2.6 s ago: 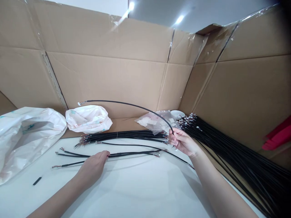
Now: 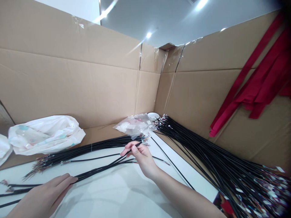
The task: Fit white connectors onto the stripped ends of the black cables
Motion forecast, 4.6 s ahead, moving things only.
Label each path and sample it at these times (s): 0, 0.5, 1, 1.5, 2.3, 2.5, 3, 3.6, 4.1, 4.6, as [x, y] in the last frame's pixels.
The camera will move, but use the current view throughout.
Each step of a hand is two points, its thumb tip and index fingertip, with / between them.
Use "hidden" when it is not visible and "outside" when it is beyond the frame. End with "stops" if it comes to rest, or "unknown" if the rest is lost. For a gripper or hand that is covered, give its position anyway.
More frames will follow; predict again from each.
black cable with stripped ends: [82, 178] [86, 179] [100, 168] [122, 156] [121, 164] [159, 153] [165, 172] [166, 185] [185, 161] hidden
left hand: [63, 185]/[75, 182] [57, 191]/[77, 182] [60, 184]/[74, 177] [60, 191]/[79, 174] [84, 203]/[96, 189] [86, 205]/[97, 189] [87, 198]/[94, 193] stops
right hand: [133, 145]/[126, 149] [132, 145]/[127, 148] [147, 131]/[144, 133] [146, 133]/[145, 134] [132, 141]/[128, 143] [157, 116]/[152, 118] [157, 162]/[149, 168] [161, 178]/[153, 186] [170, 149]/[167, 145] unknown

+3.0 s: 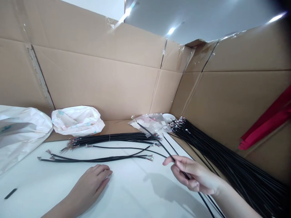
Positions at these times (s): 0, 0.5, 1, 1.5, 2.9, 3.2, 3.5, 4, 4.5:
black cable with stripped ends: [184, 173] [184, 186] [205, 168] hidden [193, 144] [135, 129] [122, 137] stops
right hand: [176, 161]/[166, 166] [180, 177]/[169, 183] [188, 152]/[185, 148] unknown

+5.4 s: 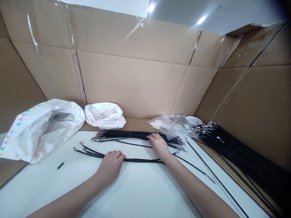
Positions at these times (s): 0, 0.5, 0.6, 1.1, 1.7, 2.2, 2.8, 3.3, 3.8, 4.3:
black cable with white connector: [129, 155] [129, 155] [129, 155] [129, 155] [129, 155] [126, 154] [118, 145] [107, 130] [97, 116] [96, 115]
black cable with stripped ends: [143, 133] [147, 129] [154, 126] [175, 127] [144, 193] stops
black cable with stripped ends: [127, 160] [127, 158] [127, 157] [126, 154] [126, 154] [126, 154] [126, 154] [126, 154] [129, 152] [136, 145]
left hand: [120, 159]/[125, 160] [120, 158]/[125, 158] [120, 156]/[124, 157] [119, 155]/[122, 152] [120, 153]/[123, 153] [119, 150]/[121, 150] [115, 146]/[122, 145] [103, 133]/[106, 128] [88, 121]/[90, 117] [84, 120]/[86, 115]
right hand: [150, 141]/[147, 138] [155, 131]/[153, 131] [160, 128]/[156, 126] [190, 125]/[180, 125] [151, 194]/[147, 195] [179, 150]/[169, 145] [179, 138]/[177, 136] [169, 152]/[166, 150] [170, 150]/[168, 153] [171, 147]/[170, 149]

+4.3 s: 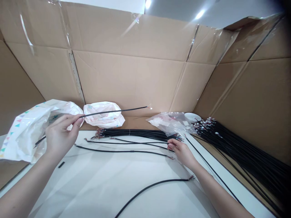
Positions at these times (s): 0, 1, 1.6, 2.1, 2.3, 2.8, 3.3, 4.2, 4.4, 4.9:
black cable with white connector: [93, 114] [88, 110] [89, 112] [88, 113] [89, 113] [90, 114] [101, 125] [154, 153] [213, 128] [258, 171]
black cable with stripped ends: [143, 190] [143, 190] [143, 190] [143, 190] [143, 190] [143, 190] [143, 190] [143, 190] [143, 190] [126, 177]
black cable with stripped ends: [134, 143] [129, 142] [127, 144] [123, 143] stops
left hand: [82, 119]/[83, 115] [74, 116]/[76, 112] [77, 117]/[78, 114] [79, 117]/[78, 113] [80, 118]/[81, 112] [82, 119]/[83, 114] [95, 128]/[96, 125] [131, 174]/[137, 160] [123, 194]/[121, 186] [117, 181]/[118, 186]
right hand: [169, 144]/[168, 146] [165, 149]/[166, 154] [165, 155]/[164, 157] [164, 153]/[165, 157] [167, 146]/[167, 154] [175, 152]/[172, 152] [170, 148]/[167, 149] [175, 133]/[171, 135] [246, 116]/[244, 115] [260, 125]/[245, 122]

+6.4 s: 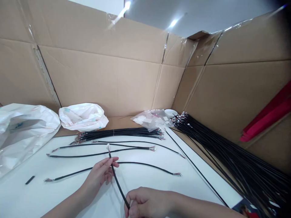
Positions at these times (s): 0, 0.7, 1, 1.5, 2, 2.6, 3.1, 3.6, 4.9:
black cable with white connector: [127, 205] [126, 171] [123, 165] [125, 167] [126, 167] [127, 170] [127, 169] [127, 169] [132, 171]
left hand: [113, 158]/[118, 159] [124, 150]/[122, 147] [123, 152]/[123, 149] [125, 155]/[126, 152] [115, 145]/[116, 143] [115, 146]/[116, 146] stops
right hand: [127, 214]/[129, 215] [122, 138]/[121, 137] [119, 143]/[117, 141] [117, 144]/[120, 139] [116, 145]/[120, 140] [118, 145]/[122, 141] [117, 145]/[121, 141] [117, 144]/[120, 142] [119, 142]/[122, 142]

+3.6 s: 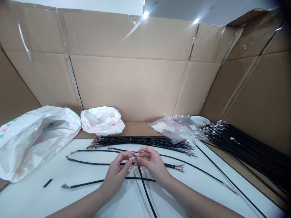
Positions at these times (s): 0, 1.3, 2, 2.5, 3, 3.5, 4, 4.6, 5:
black cable with white connector: [148, 196] [155, 201] [156, 203] [158, 204] [159, 206] stops

